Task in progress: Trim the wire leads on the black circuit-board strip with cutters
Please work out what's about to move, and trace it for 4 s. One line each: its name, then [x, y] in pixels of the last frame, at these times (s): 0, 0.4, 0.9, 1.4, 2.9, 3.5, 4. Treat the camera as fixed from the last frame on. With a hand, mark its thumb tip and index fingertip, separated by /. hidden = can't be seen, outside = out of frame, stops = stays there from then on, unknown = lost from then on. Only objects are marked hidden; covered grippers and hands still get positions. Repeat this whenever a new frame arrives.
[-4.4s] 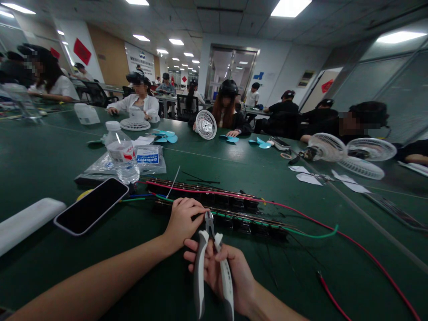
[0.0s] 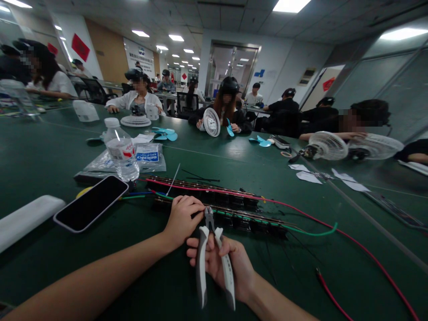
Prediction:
white and gray wire cutters: [213, 241] [214, 242] [215, 241] [215, 241] [222, 239] stops
right hand: [220, 252]/[214, 247] [221, 251]/[210, 244] [221, 250]/[217, 246] [221, 249]/[215, 245] [229, 239]/[212, 240] [228, 238]/[215, 243] [232, 240]/[215, 240]

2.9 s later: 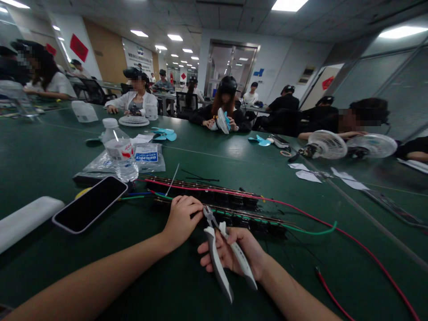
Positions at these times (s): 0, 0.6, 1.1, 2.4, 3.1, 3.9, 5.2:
right hand: [228, 239]/[210, 240] [227, 237]/[214, 242] [231, 240]/[214, 240] [218, 240]/[220, 247] [230, 250]/[220, 242] [226, 241]/[215, 242] [223, 253]/[208, 241]

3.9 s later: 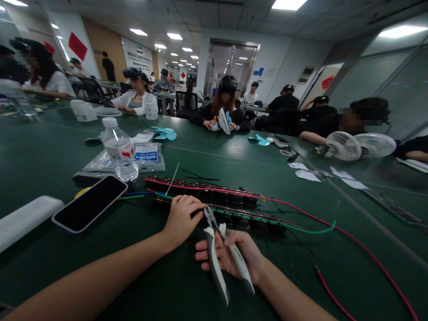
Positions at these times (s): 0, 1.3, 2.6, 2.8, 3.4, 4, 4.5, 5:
right hand: [227, 240]/[215, 241] [223, 252]/[208, 240] [224, 244]/[211, 243] [224, 243]/[216, 243] [220, 240]/[206, 236] [219, 240]/[216, 240] stops

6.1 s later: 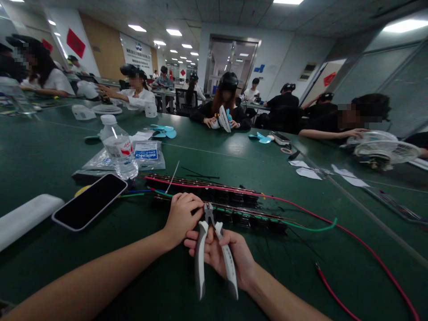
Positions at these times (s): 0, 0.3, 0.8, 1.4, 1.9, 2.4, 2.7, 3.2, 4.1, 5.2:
right hand: [220, 241]/[213, 237] [218, 240]/[210, 236] [218, 241]/[213, 237] [218, 240]/[212, 239] [218, 236]/[211, 234] [215, 227]/[215, 236] [213, 224]/[215, 235] [211, 224]/[212, 236] [215, 241]/[209, 234] [216, 243]/[214, 235]

